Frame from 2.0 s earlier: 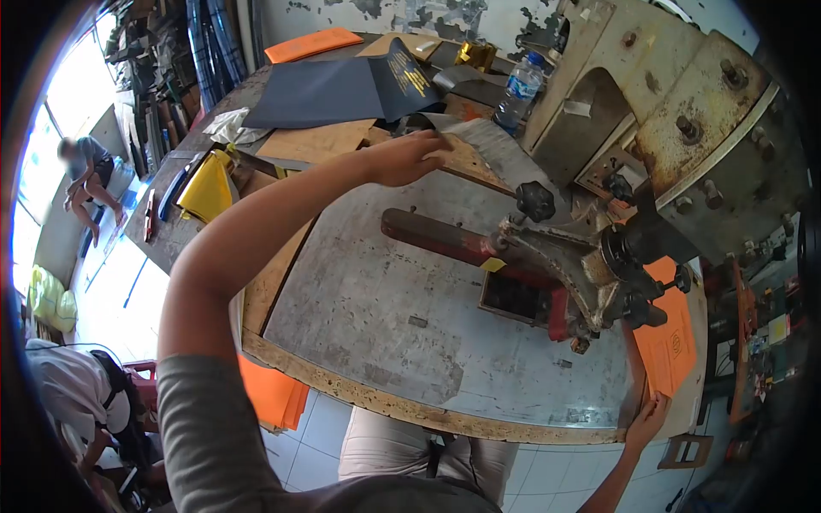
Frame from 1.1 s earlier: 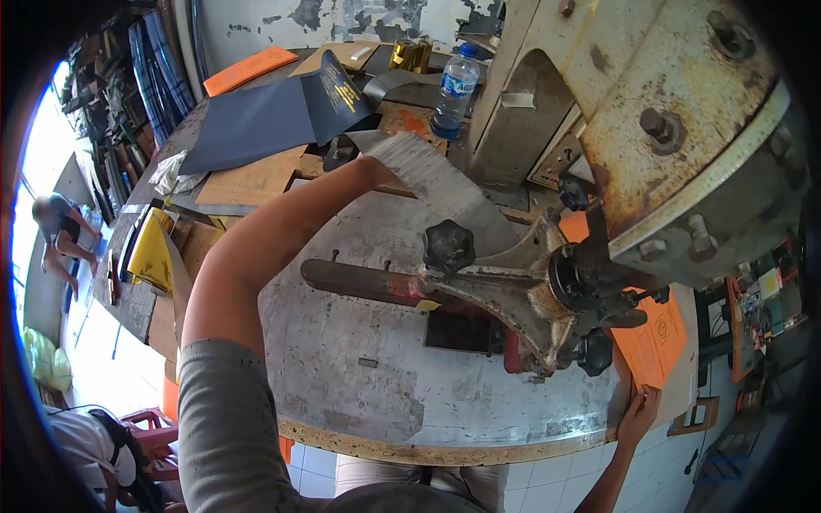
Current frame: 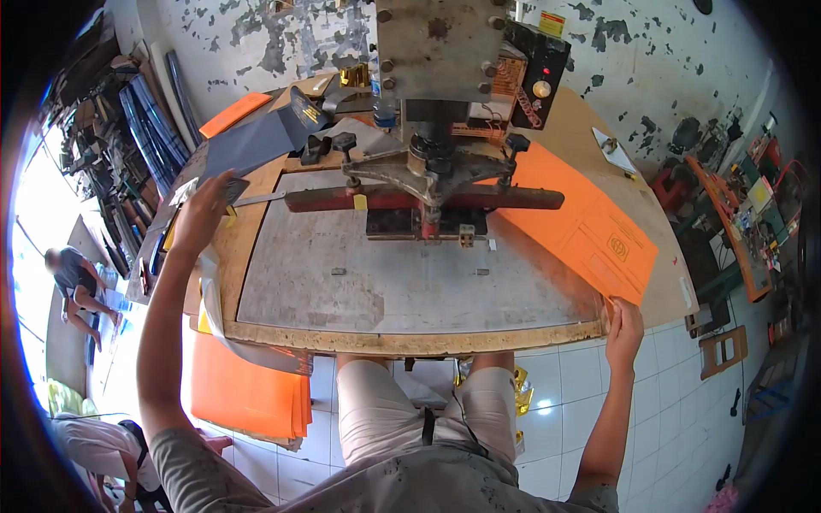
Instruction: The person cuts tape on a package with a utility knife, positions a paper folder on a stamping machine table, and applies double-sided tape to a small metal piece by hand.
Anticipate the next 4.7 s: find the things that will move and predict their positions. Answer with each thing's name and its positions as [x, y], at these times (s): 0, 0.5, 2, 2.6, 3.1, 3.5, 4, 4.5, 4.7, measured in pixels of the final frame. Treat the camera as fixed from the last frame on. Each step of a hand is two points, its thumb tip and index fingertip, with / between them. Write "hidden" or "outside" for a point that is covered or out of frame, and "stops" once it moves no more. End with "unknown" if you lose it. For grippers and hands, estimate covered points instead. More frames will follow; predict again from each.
orange printed paper folder: [577, 224] [572, 241] [561, 305] [481, 327] [418, 319] [386, 312] [382, 315] [337, 292] [338, 280]
square metal stamping die with logo: [233, 190] hidden [367, 411] [374, 410] [275, 388] [247, 361] [248, 358] [204, 321] [213, 305]
left hand: [221, 202]/[230, 171] [266, 351]/[273, 325] [351, 400]/[359, 386] [379, 387]/[392, 378] [268, 364]/[273, 345] [242, 343]/[247, 329] [240, 340]/[245, 329] [197, 307]/[203, 297] [204, 292]/[211, 283]
right hand: [619, 306]/[617, 300] [624, 325]/[625, 316] [600, 370]/[594, 347] [535, 395]/[523, 377] [441, 409]/[423, 386] [393, 412]/[374, 383] [516, 364]/[537, 347] [451, 344]/[455, 325] [448, 320]/[453, 303]

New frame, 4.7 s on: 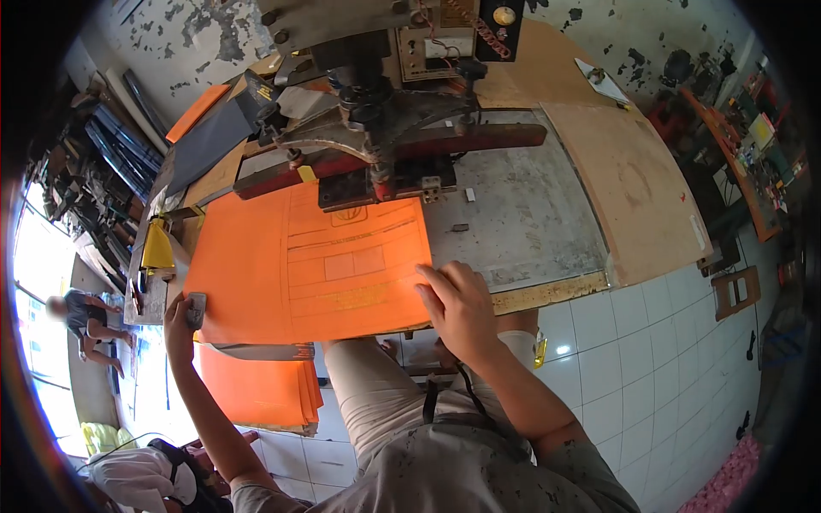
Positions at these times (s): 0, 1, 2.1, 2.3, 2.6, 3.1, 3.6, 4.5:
orange printed paper folder: [298, 263] [302, 266] [606, 217] [601, 217] [609, 203] stops
square metal stamping die with logo: [195, 310] [342, 367] [344, 351] [353, 345] [356, 348] [384, 328] [399, 283] [375, 271]
left hand: [183, 300]/[189, 289] [327, 351]/[331, 330] [333, 336]/[337, 316] [339, 330]/[343, 312] [342, 334]/[348, 318] [367, 316]/[370, 298] [389, 272]/[385, 251] [361, 259]/[356, 239]
right hand: [422, 292]/[424, 272] [424, 287]/[423, 259] [695, 244]/[700, 230] [631, 238]/[641, 215] [612, 230]/[625, 206] [510, 276]/[512, 268] [452, 233]/[465, 224] [510, 262]/[532, 225]

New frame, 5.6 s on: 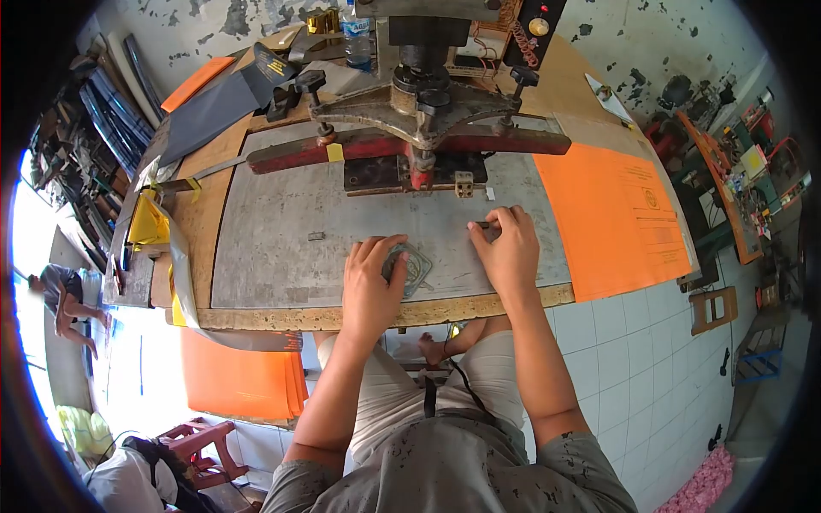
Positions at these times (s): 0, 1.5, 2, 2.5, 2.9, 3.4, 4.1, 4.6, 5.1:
small grey metal piece: [485, 226] hidden [484, 226] [500, 218] [513, 212] [507, 235] stops
left hand: [401, 257]/[402, 241] [404, 260]/[404, 244] [409, 264]/[408, 246] [416, 266]/[412, 249] [390, 259]/[386, 242] [322, 241]/[319, 226] stops
right hand: [476, 227]/[492, 225] [479, 225]/[489, 229] [476, 230]/[490, 228] [485, 227]/[492, 228] [519, 210]/[516, 215] [517, 231]/[515, 228] stops

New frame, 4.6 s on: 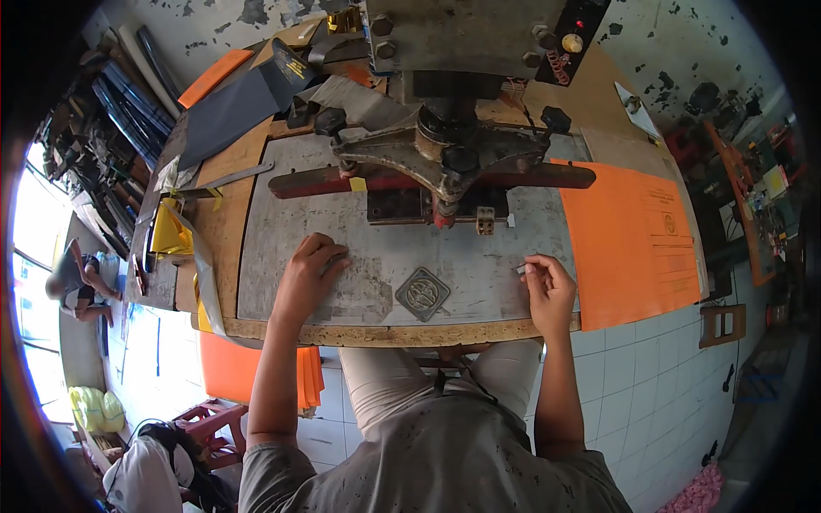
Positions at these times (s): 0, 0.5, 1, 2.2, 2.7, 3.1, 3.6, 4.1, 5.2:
orange printed paper folder: [634, 241] [634, 241] [634, 241] [634, 241] [634, 241] [633, 241] [619, 246] [615, 259] [546, 274]
small grey metal piece: [521, 269] [523, 271] [524, 271] [524, 272] [562, 290] hidden hidden hidden [509, 348]
left hand: [347, 263]/[341, 255] [346, 260]/[344, 256] [343, 258]/[342, 254] [328, 252]/[325, 252] [315, 245]/[316, 241] [331, 267]/[331, 258] [334, 249]/[332, 243] [349, 270]/[341, 271] [360, 289]/[359, 284]
right hand: [528, 267]/[529, 262] [529, 269]/[530, 263] [530, 269]/[530, 263] [531, 270]/[530, 263] [574, 283]/[567, 274] [631, 303]/[623, 298] [609, 314]/[605, 305] [623, 338]/[620, 328] [508, 349]/[510, 340]

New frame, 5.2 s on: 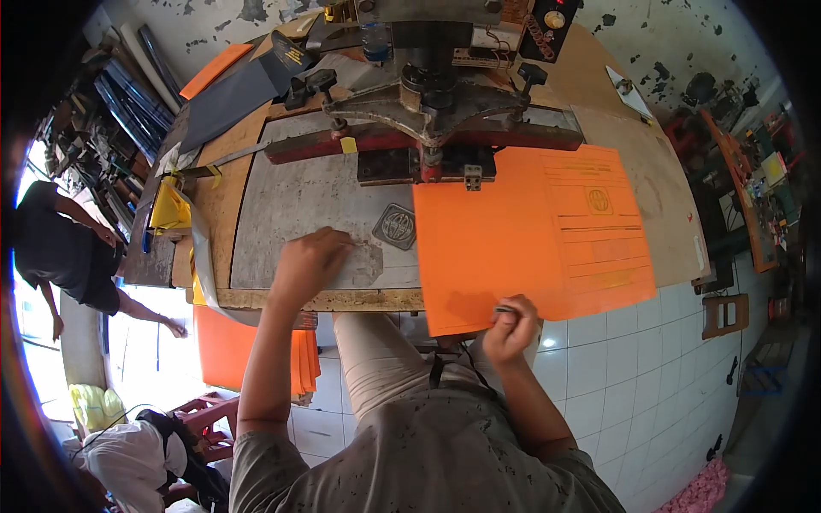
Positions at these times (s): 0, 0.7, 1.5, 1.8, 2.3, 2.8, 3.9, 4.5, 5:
orange printed paper folder: [539, 237] [547, 221] stops
small grey metal piece: [503, 309] [520, 281] [439, 276] [408, 281] [358, 290] [319, 298] [449, 321] [443, 292] [451, 330]
small grey metal piece: hidden [356, 257] [375, 258] stops
white double-sided tape roll: hidden hidden hidden hidden hidden hidden [493, 314] [477, 307] [484, 333]
left hand: [350, 248]/[349, 245] [358, 265]/[348, 239] [338, 276]/[335, 255] [393, 312]/[390, 275] [349, 294]/[347, 279] [321, 303]/[312, 289] [433, 321]/[450, 311] [420, 291]/[446, 290] [447, 331]/[443, 315]
right hand: [502, 309]/[504, 301] [516, 288]/[523, 279] [450, 286]/[446, 267] [417, 311]/[403, 290] outside unknown

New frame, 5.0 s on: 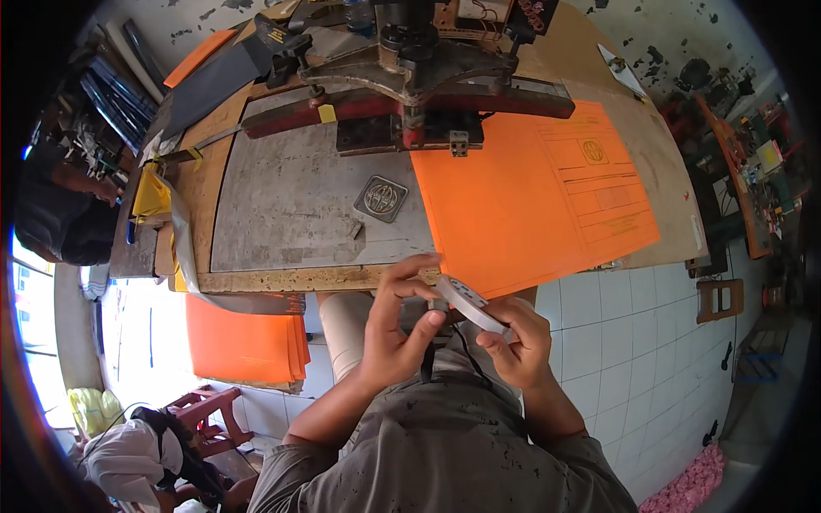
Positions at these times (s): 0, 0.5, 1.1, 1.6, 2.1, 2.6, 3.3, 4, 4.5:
small grey metal piece: [437, 305] [445, 300] [453, 294] [452, 314] hidden hidden hidden [456, 284] [448, 284]
white double-sided tape roll: [475, 308] [455, 358] [461, 349] [484, 327] [489, 326] [488, 321] [481, 328] [489, 326] [483, 296]
left hand: [433, 306]/[429, 288] [461, 290]/[484, 295] [437, 297]/[452, 284] [458, 320]/[458, 298] [458, 323]/[468, 308] [453, 328]/[466, 307] [448, 299]/[451, 288] [442, 284]/[449, 272] [442, 288]/[442, 268]
right hand: [470, 341]/[481, 315] [469, 347]/[453, 325] [480, 358]/[493, 322] [476, 343]/[487, 313] [478, 339]/[489, 312] [476, 331]/[486, 303] [480, 330]/[486, 303] [472, 328]/[470, 295] [471, 319]/[468, 289]

